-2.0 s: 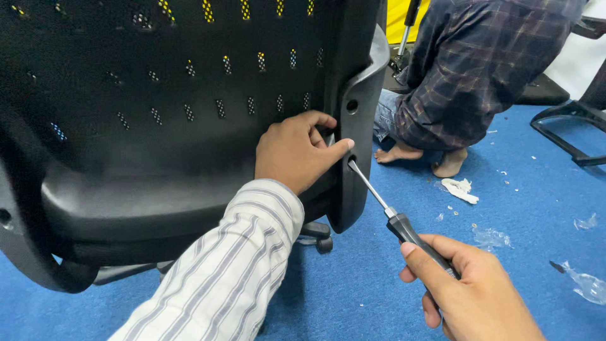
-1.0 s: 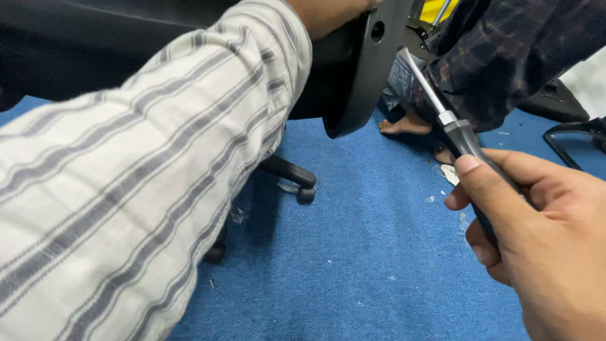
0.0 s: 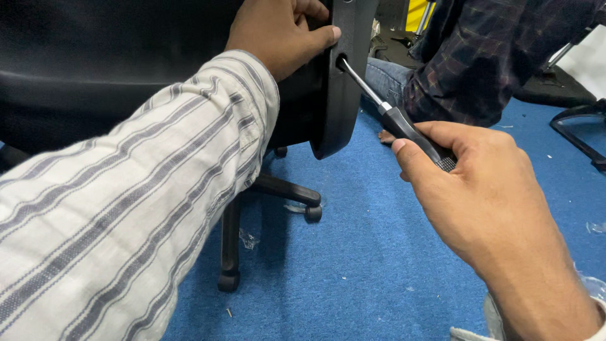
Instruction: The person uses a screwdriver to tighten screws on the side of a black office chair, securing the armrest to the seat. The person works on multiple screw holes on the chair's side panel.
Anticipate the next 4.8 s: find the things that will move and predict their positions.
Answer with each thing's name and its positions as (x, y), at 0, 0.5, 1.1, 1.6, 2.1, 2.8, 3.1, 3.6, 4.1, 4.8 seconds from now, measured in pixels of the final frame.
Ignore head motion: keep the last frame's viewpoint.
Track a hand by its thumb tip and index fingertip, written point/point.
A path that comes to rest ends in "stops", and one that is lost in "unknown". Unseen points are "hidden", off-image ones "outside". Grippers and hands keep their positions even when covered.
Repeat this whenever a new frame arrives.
black-handled screwdriver: (397, 122) (399, 96) (395, 116) (410, 136) (403, 140) (400, 135) (401, 133) (401, 129) (394, 140) (398, 127)
left hand: (333, 37)/(322, 19) (332, 27)/(321, 14) (334, 37)/(323, 18) (350, 50)/(340, 32) (352, 48)/(343, 30) (348, 51)/(339, 33) (348, 53)/(339, 36) (353, 49)/(343, 32) (354, 47)/(342, 29) (364, 44)/(344, 10)
right hand: (401, 146)/(405, 143) (411, 124)/(422, 139) (407, 155)/(424, 131) (411, 181)/(430, 136) (403, 185)/(419, 140) (398, 180)/(414, 137) (404, 176)/(421, 135) (396, 172)/(416, 125) (393, 178)/(418, 162) (416, 151)/(395, 173)

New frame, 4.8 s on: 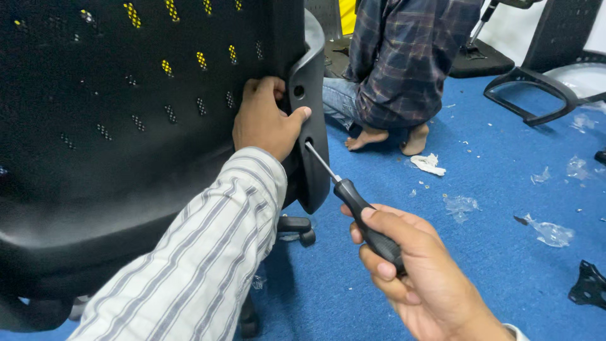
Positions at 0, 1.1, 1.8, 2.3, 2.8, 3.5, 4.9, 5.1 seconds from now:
black-handled screwdriver: (348, 194) (350, 206) (366, 196) (362, 192) (366, 193) (373, 187) (356, 206) (357, 205)
right hand: (367, 210)/(357, 231) (360, 225)/(356, 252) (373, 223)/(380, 193) (375, 215)/(379, 205) (370, 209)/(376, 188) (383, 199)/(381, 174) (374, 207)/(358, 229) (377, 205)/(361, 227)

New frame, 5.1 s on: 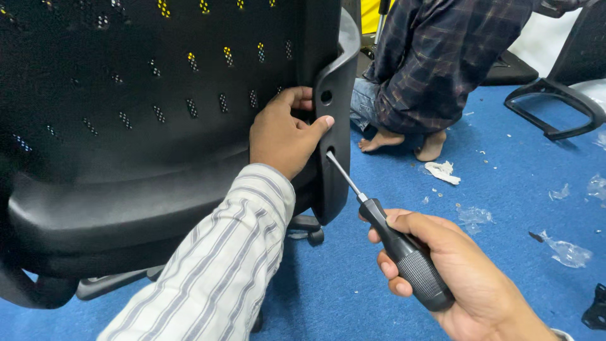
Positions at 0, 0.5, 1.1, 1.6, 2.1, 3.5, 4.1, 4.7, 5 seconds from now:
right hand: (396, 216)/(378, 237) (381, 233)/(384, 206) (377, 215)/(368, 237) (379, 224)/(386, 223) (364, 231)/(378, 259) (380, 229)/(385, 208) (391, 205)/(358, 226) (387, 207)/(358, 226) (382, 208)/(358, 226)

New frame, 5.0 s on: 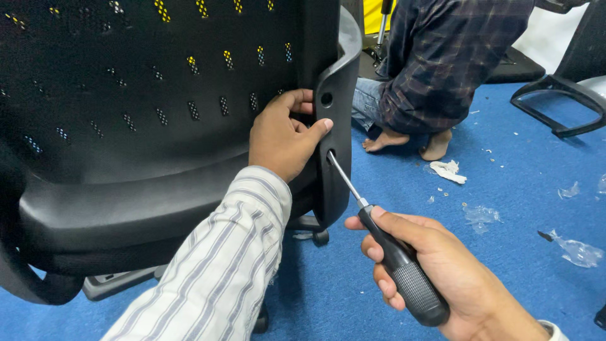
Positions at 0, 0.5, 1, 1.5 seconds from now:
right hand: (381, 210)/(356, 227) (381, 209)/(356, 226) (385, 210)/(359, 227) (368, 217)/(384, 250)

